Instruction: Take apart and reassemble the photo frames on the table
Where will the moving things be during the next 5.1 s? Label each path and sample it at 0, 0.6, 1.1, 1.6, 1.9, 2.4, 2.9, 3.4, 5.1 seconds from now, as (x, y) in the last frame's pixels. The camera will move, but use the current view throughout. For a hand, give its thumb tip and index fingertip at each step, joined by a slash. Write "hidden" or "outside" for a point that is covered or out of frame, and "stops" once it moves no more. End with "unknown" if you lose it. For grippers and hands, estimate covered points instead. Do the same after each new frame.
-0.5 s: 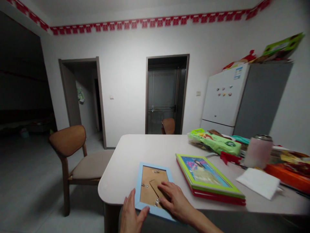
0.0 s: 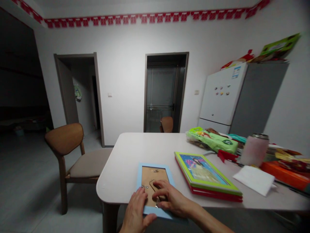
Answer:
light blue photo frame: (155, 190) (156, 188) (158, 189) (155, 187) (156, 189) (158, 186) (160, 186) (162, 181) (161, 185)
brown backing board with stand: (155, 188) (155, 185) (158, 188) (154, 186) (156, 181) (124, 178) (124, 183) (121, 183) (121, 183)
photo card with cream back: hidden hidden hidden hidden hidden (159, 184) (159, 184) (154, 167) (163, 182)
left hand: (151, 214)/(147, 196) (150, 217)/(149, 202) (152, 218)/(149, 203) (151, 216)/(151, 202) (150, 203)/(146, 185) (115, 179)/(113, 174) (118, 185)/(117, 176) (159, 185)/(162, 171) (150, 188)/(146, 178)
right hand: (159, 206)/(153, 199) (143, 182)/(142, 183) (168, 181)/(164, 182) (158, 188)/(158, 185) (164, 186)/(160, 180) (166, 181)/(164, 174) (176, 181)/(175, 170) (174, 177)/(174, 163) (175, 177)/(171, 167)

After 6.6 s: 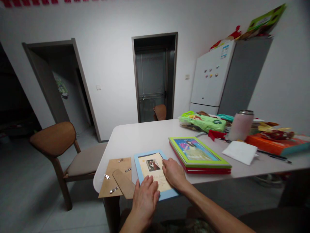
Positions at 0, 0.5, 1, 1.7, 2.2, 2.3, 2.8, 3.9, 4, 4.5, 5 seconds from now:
light blue photo frame: (155, 174) (159, 173) (163, 171) (154, 171) (152, 172) (152, 172) (152, 172) (151, 174) (151, 175) (153, 178) (153, 178)
brown backing board with stand: (117, 177) (119, 177) (124, 169) (154, 170) (152, 171) (152, 171) (152, 171) (150, 172) (150, 172) (152, 177) (152, 177)
photo card with cream back: (155, 173) (159, 171) (161, 169) hidden hidden hidden hidden hidden hidden hidden hidden
left hand: (157, 191)/(158, 182) (117, 201)/(116, 180) (123, 188)/(121, 175) (159, 195)/(157, 187) (155, 203)/(153, 186) (155, 203)/(153, 185) (154, 201)/(150, 179) (151, 204)/(150, 188) (151, 207)/(149, 186) (149, 211)/(147, 185) (149, 211)/(148, 185)
right hand: (165, 165)/(164, 165) (147, 175)/(146, 168) (138, 182)/(132, 166) (171, 180)/(164, 172) (168, 179)/(163, 173) (165, 174)/(161, 171) (164, 167)/(162, 169) (145, 176)/(142, 180) (146, 171)/(142, 172) (148, 158)/(148, 159) (148, 158)/(148, 159)

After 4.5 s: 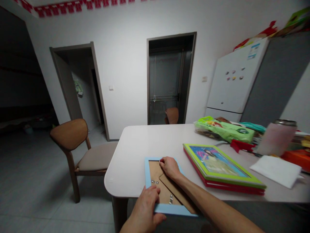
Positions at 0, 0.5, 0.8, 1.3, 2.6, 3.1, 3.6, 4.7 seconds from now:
light blue photo frame: (166, 185) (166, 185) (167, 184) (185, 157) (163, 142) (171, 145) (171, 145) (188, 182)
brown backing board with stand: (165, 184) (165, 184) (166, 182) hidden hidden hidden hidden (188, 182)
photo card with cream back: hidden hidden hidden (188, 150) (162, 141) (168, 144) hidden hidden
lime green photo frame: (218, 164) (218, 164) (218, 164) (218, 164) (163, 150) (162, 144) stops
red photo frame: (229, 187) (229, 187) (229, 187) (229, 187) (166, 157) stops
left hand: (162, 221)/(161, 192) (162, 221)/(161, 192) (169, 222)/(170, 196) (196, 165)/(184, 155) (156, 157)/(154, 147) (167, 131)/(151, 117) (156, 122)/(168, 134) (204, 225)/(201, 190)
right hand: (161, 162)/(160, 163) (161, 162)/(160, 163) (165, 157)/(164, 159) (196, 164)/(187, 158) (174, 145)/(174, 144) (175, 130)/(181, 112) (183, 125)/(176, 134) (207, 172)/(195, 159)

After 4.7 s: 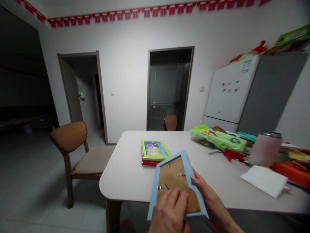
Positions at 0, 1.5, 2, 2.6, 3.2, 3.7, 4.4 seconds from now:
light blue photo frame: (176, 186) (167, 193) (165, 192) (166, 192) (165, 187) (174, 205) (173, 188)
brown backing board with stand: (176, 185) (166, 192) (165, 192) (166, 190) (164, 186) (146, 176) (128, 185)
left hand: (188, 225)/(186, 193) (150, 196)/(149, 180) (150, 198)/(151, 178) (150, 194)/(149, 177) (151, 191)/(149, 174) (136, 171)/(134, 164) (158, 191)/(154, 173)
right hand: (192, 176)/(184, 164) (152, 188)/(152, 191) (159, 171)/(160, 173) (169, 193)/(160, 183) (171, 192)/(165, 183) (158, 178)/(156, 168) (184, 177)/(182, 166)

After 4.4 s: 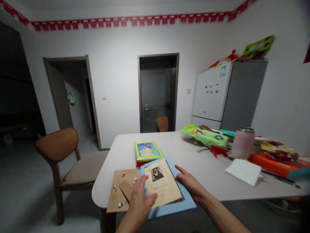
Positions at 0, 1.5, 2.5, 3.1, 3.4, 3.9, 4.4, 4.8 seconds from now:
light blue photo frame: (166, 189) (164, 193) (164, 193) (164, 193) (159, 192) (165, 189) (162, 190) (161, 190)
brown backing board with stand: (123, 190) (123, 190) (123, 190) (123, 190) (123, 190) (127, 184) (161, 188) (160, 189)
photo card with cream back: (162, 183) (144, 189) (167, 189) (162, 187) (160, 190) (164, 188) hidden hidden
left hand: (152, 194)/(147, 176) (136, 205)/(137, 193) (155, 205)/(152, 188) (162, 217)/(161, 201) (151, 224)/(150, 196) (113, 205)/(117, 186) (160, 211)/(158, 197) (162, 228)/(157, 201)
right hand: (175, 177)/(174, 166) (158, 185)/(157, 177) (176, 180)/(171, 170) (170, 179)/(166, 175) (166, 180)/(165, 178) (134, 204)/(130, 184) (178, 206)/(169, 192) (170, 187)/(165, 179)

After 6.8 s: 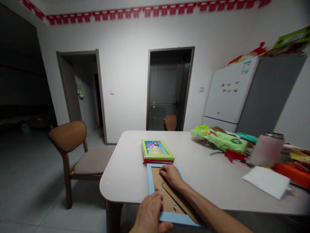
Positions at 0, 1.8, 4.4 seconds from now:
light blue photo frame: (170, 193) (172, 193) (221, 182)
lime green photo frame: (157, 150) (157, 150) (177, 180)
left hand: (170, 232)/(164, 199) (179, 218)/(181, 208) (186, 211)/(186, 185)
right hand: (162, 171)/(160, 173) (167, 169)/(166, 169) (191, 173)/(179, 166)

